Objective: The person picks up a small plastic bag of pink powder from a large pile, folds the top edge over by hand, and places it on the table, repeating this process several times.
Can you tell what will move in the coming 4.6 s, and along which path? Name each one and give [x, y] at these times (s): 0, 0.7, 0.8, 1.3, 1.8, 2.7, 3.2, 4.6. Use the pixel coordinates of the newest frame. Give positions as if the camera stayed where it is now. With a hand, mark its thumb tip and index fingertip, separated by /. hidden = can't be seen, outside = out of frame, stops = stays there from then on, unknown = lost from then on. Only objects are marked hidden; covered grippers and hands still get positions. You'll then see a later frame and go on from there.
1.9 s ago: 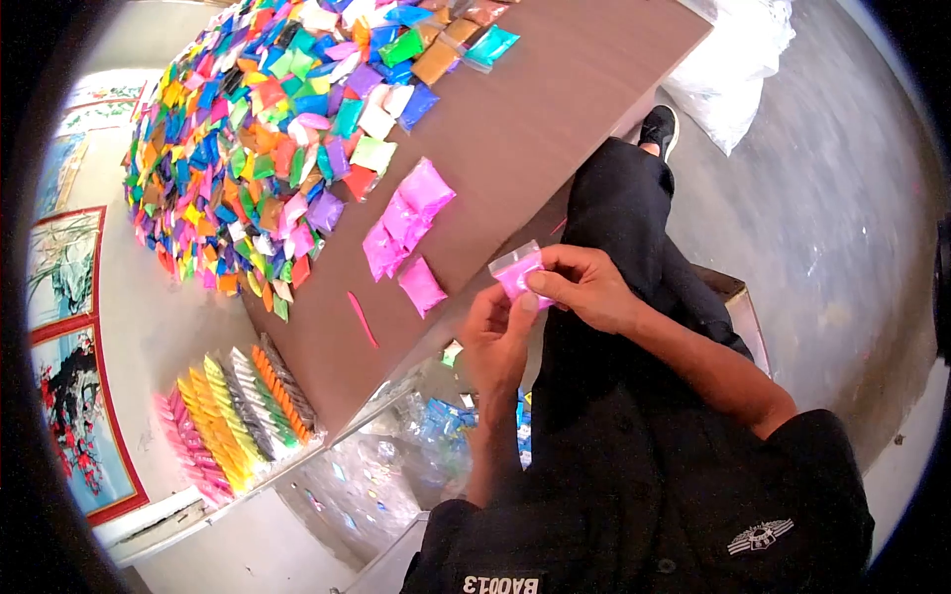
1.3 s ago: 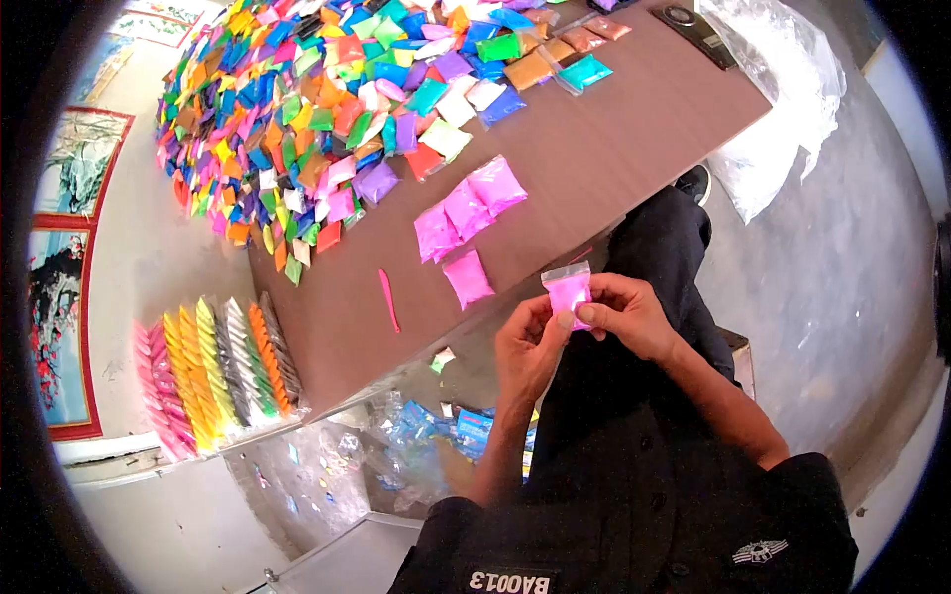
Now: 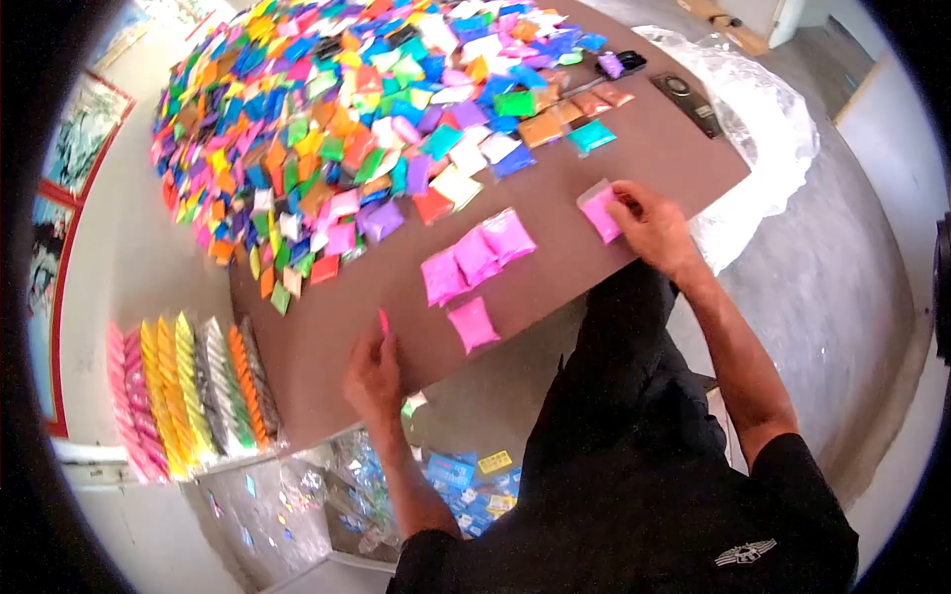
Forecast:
small bag of pink powder: [602, 212] [613, 205] [616, 205] [624, 207] [620, 206] [622, 208] stops
pink plastic knife: [385, 328] [384, 331] [377, 332] [371, 335] [377, 300] [596, 192] [601, 180] [606, 227]
left hand: [389, 339]/[380, 339] [384, 341]/[376, 346] [381, 344]/[373, 347] [373, 347]/[365, 350] [385, 311]/[381, 319] [594, 191]/[592, 190] [598, 177]/[599, 175] [604, 228]/[602, 227]
right hand: [613, 209]/[617, 191] [618, 238]/[623, 209] [621, 239]/[625, 210] [627, 243]/[635, 216] [621, 241]/[631, 208] [625, 242]/[632, 213] [624, 243]/[632, 212] [632, 228]/[638, 213]

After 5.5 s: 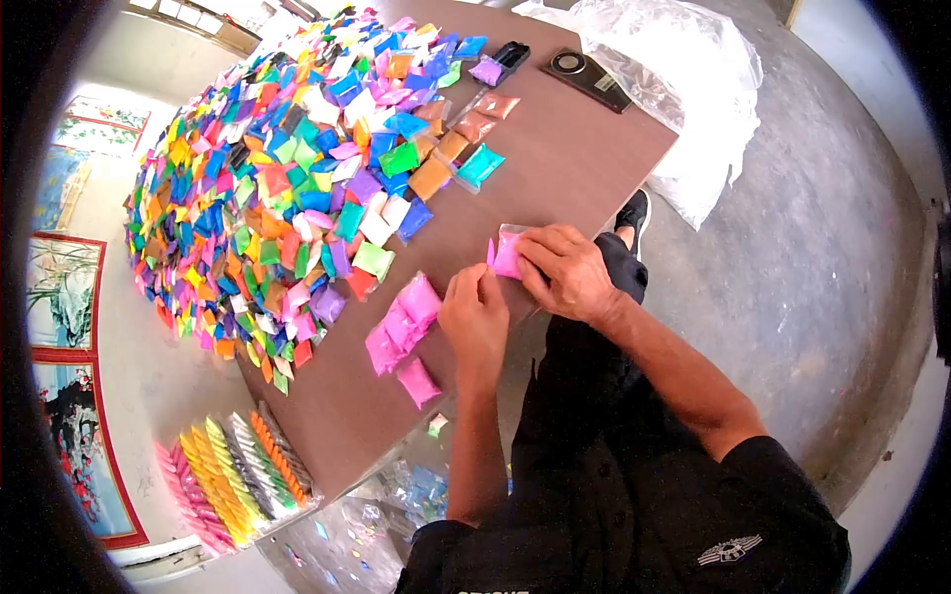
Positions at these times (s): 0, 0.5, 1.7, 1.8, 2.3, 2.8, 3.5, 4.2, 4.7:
small bag of pink powder: [510, 254] [508, 254] [506, 255] [506, 255] [507, 252] [507, 238] [531, 253] [529, 249] [542, 245]
pink plastic knife: [490, 258] [492, 267] hidden hidden [479, 263] [470, 288] [522, 258] [512, 249] [506, 242]
left hand: [487, 271]/[485, 270] [491, 277]/[489, 279] [496, 284]/[493, 283] [493, 281]/[490, 281] [475, 276]/[471, 278] [466, 305]/[464, 302] [520, 270]/[517, 267] [507, 267]/[503, 266] [505, 261]/[501, 255]
right hand: [527, 265]/[525, 247] [526, 263]/[525, 249] [527, 262]/[523, 249] [527, 262]/[524, 249] [520, 274]/[521, 250] [521, 251]/[522, 225] [551, 264]/[548, 241] [548, 273]/[552, 244] [555, 265]/[565, 247]

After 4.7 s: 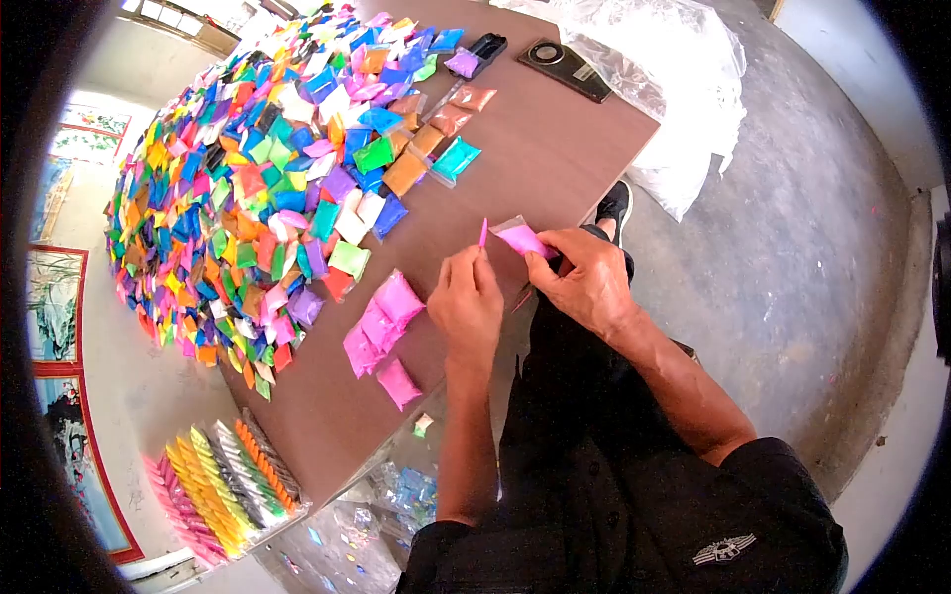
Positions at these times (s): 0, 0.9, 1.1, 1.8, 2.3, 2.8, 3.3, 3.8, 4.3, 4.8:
small bag of pink powder: [520, 238] [541, 245] [507, 267] [386, 386] [389, 385] [393, 377] [391, 382] [403, 374] [421, 341] [417, 341]
pink plastic knife: [483, 236] [471, 232] [369, 293] [332, 381] stops
small bag of pink powder: [398, 383] [398, 383] [398, 383] [398, 383] [398, 383] [400, 376] [398, 381] [410, 373] [426, 341] [422, 341]
left hand: [483, 256]/[478, 250] [465, 255]/[464, 250] [371, 319]/[370, 315] [323, 400]/[322, 399] stops
right hand: [535, 259]/[544, 240] [554, 252]/[555, 256] [522, 288]/[526, 271] [396, 416]/[393, 397] [399, 416]/[386, 392] [412, 398]/[395, 386] [410, 405]/[391, 390] [420, 398]/[406, 386] [438, 364]/[422, 349] [430, 377]/[417, 344]

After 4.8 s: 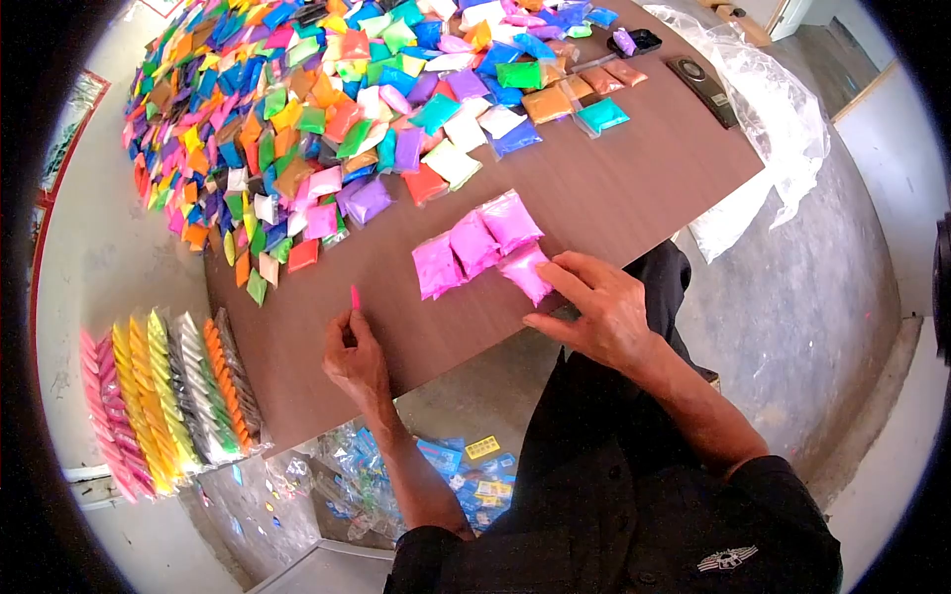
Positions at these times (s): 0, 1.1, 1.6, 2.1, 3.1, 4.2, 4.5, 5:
pink plastic knife: [355, 301] [355, 302] [360, 304] [365, 312] [366, 327] stops
left hand: [354, 316]/[350, 313] [353, 315]/[350, 314] [357, 317]/[352, 315] [353, 324]/[348, 327] [246, 238]/[238, 224] [243, 247]/[243, 241] [249, 240]/[239, 237] [250, 243]/[238, 238]
right hand: [541, 314]/[549, 269] [539, 296]/[549, 264] [532, 311]/[548, 258] [610, 207]/[610, 193] stops

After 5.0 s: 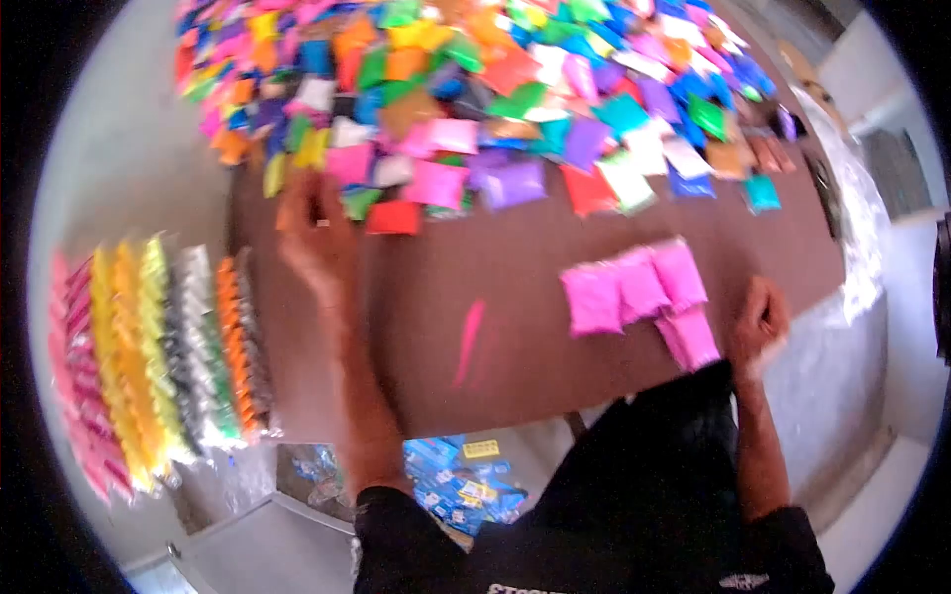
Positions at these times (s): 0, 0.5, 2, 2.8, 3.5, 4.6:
small bag of pink powder: [349, 162] [407, 196] [395, 208] stops
small bag of pink powder: hidden hidden [310, 149] [342, 132] [347, 114] [334, 157]
left hand: [325, 182]/[309, 168] [366, 187]/[363, 179] [292, 163]/[301, 163] [339, 147]/[310, 131] [353, 117]/[337, 112] [315, 151]/[314, 143]

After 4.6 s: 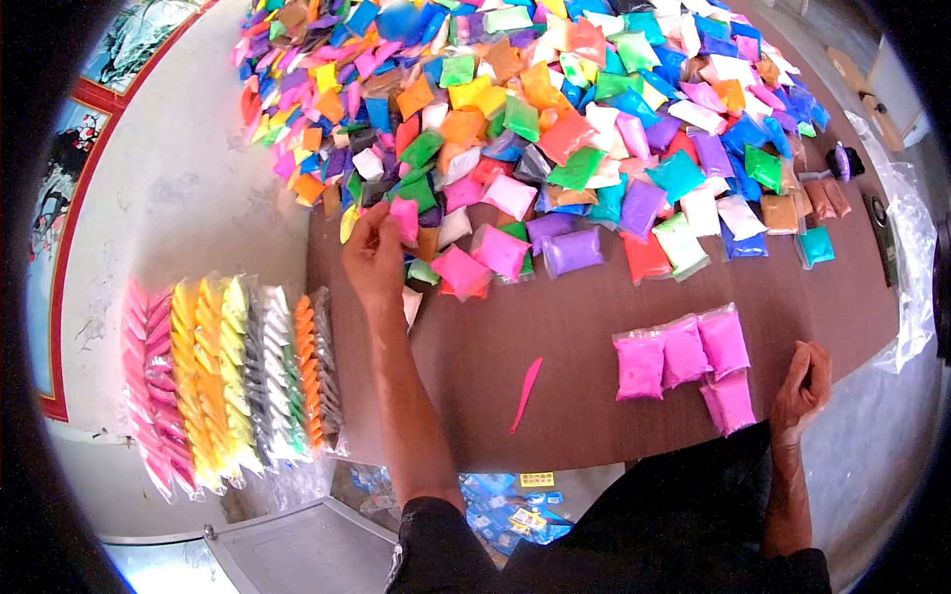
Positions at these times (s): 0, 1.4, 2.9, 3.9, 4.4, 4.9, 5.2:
small bag of pink powder: [403, 220] [503, 275] [687, 488] [695, 487] [697, 485] stops
left hand: [384, 215]/[383, 205] [468, 271]/[492, 272] [681, 483]/[682, 476] [698, 483]/[692, 479] [698, 478]/[692, 475] [715, 486]/[706, 480] [707, 485]/[699, 483]
right hand: [804, 352]/[800, 346] [805, 351]/[805, 346] [691, 484]/[682, 478] [710, 467]/[697, 474] [718, 469]/[702, 478] [727, 462]/[705, 475] [716, 462]/[701, 478]

